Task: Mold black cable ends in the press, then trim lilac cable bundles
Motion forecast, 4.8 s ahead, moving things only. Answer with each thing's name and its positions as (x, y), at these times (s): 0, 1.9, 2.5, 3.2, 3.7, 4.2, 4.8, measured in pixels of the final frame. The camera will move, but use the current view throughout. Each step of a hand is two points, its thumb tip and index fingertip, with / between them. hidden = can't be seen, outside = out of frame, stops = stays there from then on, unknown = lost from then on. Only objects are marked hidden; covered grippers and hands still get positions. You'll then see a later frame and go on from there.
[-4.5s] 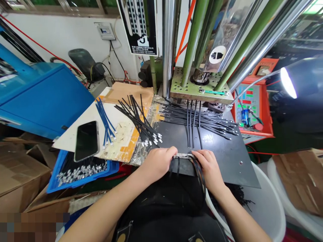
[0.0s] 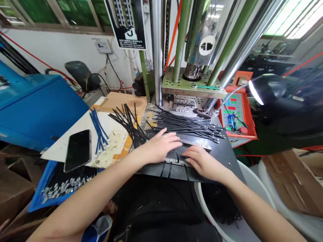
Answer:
metal cable jig bar: (176, 161) (181, 111) (184, 103) (185, 104) hidden hidden hidden
metal cable jig bar: (192, 143) (192, 143) (192, 143) (192, 143) (192, 143) (190, 144) (169, 162)
set of black cables: (174, 172) (184, 127) (184, 125) (176, 128) stops
right hand: (188, 158)/(182, 157) (193, 102)/(189, 100) (192, 109)/(186, 103) (210, 181)/(209, 189) (211, 182)/(210, 189) (197, 153)/(196, 149) (174, 157)/(171, 156)

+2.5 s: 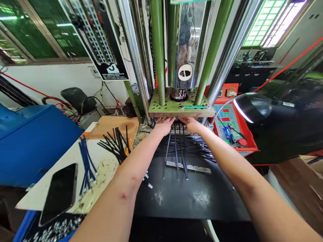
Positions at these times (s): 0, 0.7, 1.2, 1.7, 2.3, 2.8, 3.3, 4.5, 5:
metal cable jig bar: (188, 167) (188, 167) (188, 167) (187, 169) (164, 197) (160, 202) (160, 202) (160, 202) (163, 202)
set of black cables: (176, 149) (165, 165) stops
left hand: (168, 126)/(175, 119) (142, 207)/(141, 221) (144, 206)/(143, 224) (147, 201)/(151, 198) (138, 218)/(141, 213) outside unknown
right hand: (185, 127)/(178, 121) (217, 213)/(218, 222) (218, 213)/(219, 223) (195, 182)/(194, 175) (169, 191)/(167, 188) (167, 170)/(164, 171) (194, 199)/(190, 198) (163, 180)/(160, 177) unknown

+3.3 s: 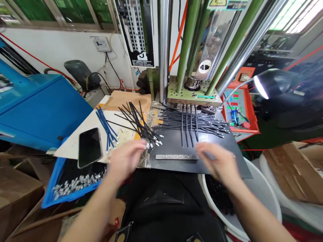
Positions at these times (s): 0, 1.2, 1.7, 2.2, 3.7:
set of black cables: hidden (181, 169) (181, 169) (188, 171) (180, 166)
right hand: (207, 153)/(202, 154) (176, 144)/(173, 142) unknown

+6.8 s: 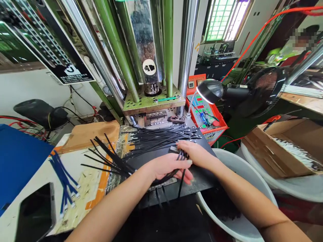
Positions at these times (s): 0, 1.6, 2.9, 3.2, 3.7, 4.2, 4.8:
metal cable jig bar: (177, 151) (192, 155) (192, 155) (192, 155) (192, 155) (184, 169) (173, 178)
metal cable jig bar: (163, 184) (156, 122) (157, 116) hidden hidden hidden hidden
set of black cables: (163, 196) (163, 148) (163, 143) stops
left hand: (191, 160)/(191, 167) (145, 116)/(144, 115) (133, 204)/(135, 217) (132, 210)/(136, 220) (143, 224)/(144, 226) (120, 190)/(128, 176) (109, 234)/(98, 219)
right hand: (190, 149)/(179, 145) (168, 109)/(162, 108) (211, 183)/(215, 189) (212, 184)/(213, 191) (203, 199)/(200, 197) (186, 170)/(184, 167) (133, 185)/(135, 182)

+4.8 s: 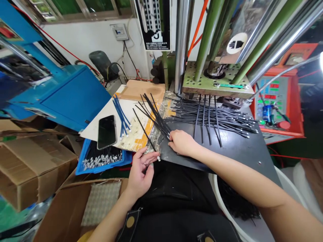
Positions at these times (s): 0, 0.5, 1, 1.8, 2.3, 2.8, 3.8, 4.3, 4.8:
metal cable jig bar: (212, 153) (200, 154) (200, 154) (207, 156) (205, 156) (198, 156) (198, 156) hidden hidden
black cable with white connector: (145, 131) (141, 133) (134, 166) (194, 175) (199, 172) (193, 169) stops
black cable with white connector: hidden (198, 137) (235, 183) (230, 182) (218, 180) (220, 182) hidden hidden hidden
left hand: (152, 164)/(147, 150) (135, 170)/(139, 157) (146, 142)/(148, 139) (198, 156)/(202, 155) (197, 154)/(200, 156) (193, 129)/(191, 130) (80, 155)/(99, 147) unknown
right hand: (170, 142)/(171, 141) (231, 145)/(227, 147) (233, 159)/(223, 159) (216, 156)/(210, 156) (219, 158)/(213, 164) (207, 139)/(206, 138) unknown

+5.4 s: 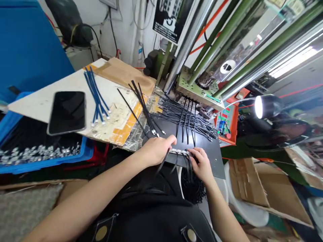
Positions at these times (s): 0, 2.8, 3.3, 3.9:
metal cable jig bar: (179, 152) (167, 151) stops
set of black cables: (187, 121) hidden (182, 146) hidden
black cable with white connector: (190, 169) hidden (186, 163) (186, 163)

